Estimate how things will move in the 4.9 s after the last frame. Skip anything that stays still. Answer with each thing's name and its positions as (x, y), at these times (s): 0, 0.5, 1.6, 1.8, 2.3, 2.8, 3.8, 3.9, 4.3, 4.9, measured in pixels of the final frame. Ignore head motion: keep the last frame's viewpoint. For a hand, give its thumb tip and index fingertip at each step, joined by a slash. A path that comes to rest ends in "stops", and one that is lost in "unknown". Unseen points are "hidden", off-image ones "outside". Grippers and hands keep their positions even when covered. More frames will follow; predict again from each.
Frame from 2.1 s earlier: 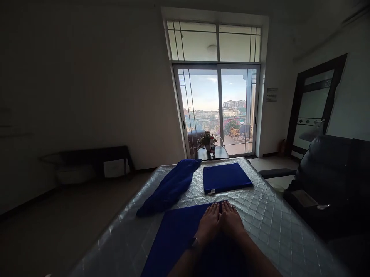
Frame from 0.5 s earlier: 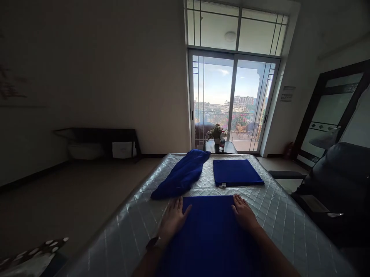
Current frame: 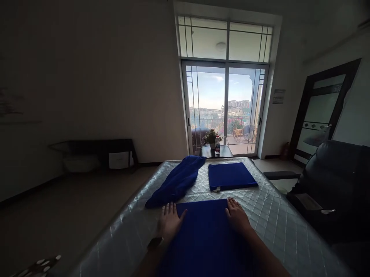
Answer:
left hand: (187, 208)/(175, 204) (231, 211)/(227, 202) (192, 213)/(183, 204) stops

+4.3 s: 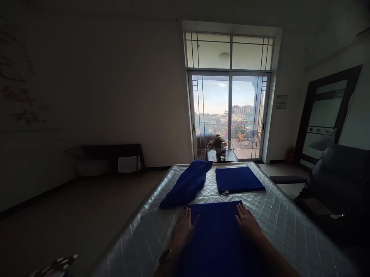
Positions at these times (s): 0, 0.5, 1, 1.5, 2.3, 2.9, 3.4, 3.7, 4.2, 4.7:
left hand: (198, 217)/(190, 210) (198, 217)/(189, 210) (198, 218)/(190, 210) (217, 218)/(208, 208) (215, 231)/(211, 219) (203, 237)/(200, 223) (202, 237)/(197, 224) (198, 235)/(196, 223) (232, 251)/(229, 232) (211, 265)/(211, 242)
right hand: (237, 217)/(238, 206) (237, 224)/(237, 213) (236, 230)/(238, 217) (238, 230)/(240, 217) (238, 230)/(239, 217) (238, 231)/(239, 218) (240, 236)/(242, 222) (243, 253)/(244, 234) (245, 256)/(244, 236) (246, 255)/(245, 237)

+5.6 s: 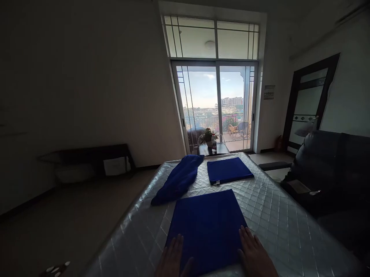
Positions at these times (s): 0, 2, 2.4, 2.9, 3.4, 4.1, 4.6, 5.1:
left hand: (185, 260)/(185, 238) (188, 266)/(187, 244) (188, 267)/(185, 242) (230, 246)/(227, 221) (214, 228)/(211, 214) (194, 227)/(187, 214) (191, 225)/(184, 214) (185, 221)/(175, 213)
right hand: (238, 251)/(235, 234) (240, 253)/(237, 235) (229, 222)/(229, 209) (232, 221)/(230, 210) (232, 220)/(231, 208) (230, 221)/(231, 209) (226, 205)/(228, 196) (227, 205)/(228, 196)

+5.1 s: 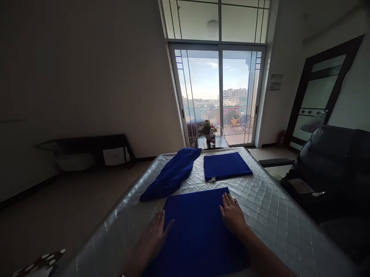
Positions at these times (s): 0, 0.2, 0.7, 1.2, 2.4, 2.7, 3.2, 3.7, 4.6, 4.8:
left hand: (173, 222)/(164, 211) (197, 222)/(191, 207) (223, 207)/(222, 197) (184, 208)/(179, 200) stops
right hand: (221, 206)/(223, 196) (221, 207)/(223, 196) (222, 209)/(222, 197) (222, 207)/(223, 196) (219, 208)/(223, 197) (219, 201)/(220, 192) (218, 195)/(220, 186) (218, 197)/(221, 186) unknown

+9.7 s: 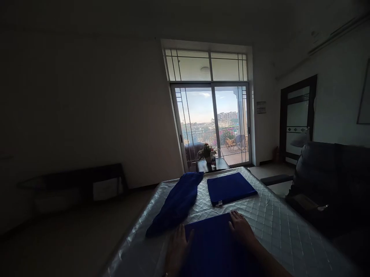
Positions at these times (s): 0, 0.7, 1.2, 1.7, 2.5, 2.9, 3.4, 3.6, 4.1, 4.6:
left hand: (192, 232)/(185, 226) (193, 231)/(182, 225) (192, 232)/(183, 226) (192, 232)/(184, 225) (192, 232)/(184, 225) (193, 231)/(183, 225) (233, 224)/(234, 214) (223, 228)/(226, 219) (194, 229)/(185, 223) (193, 229)/(183, 223)

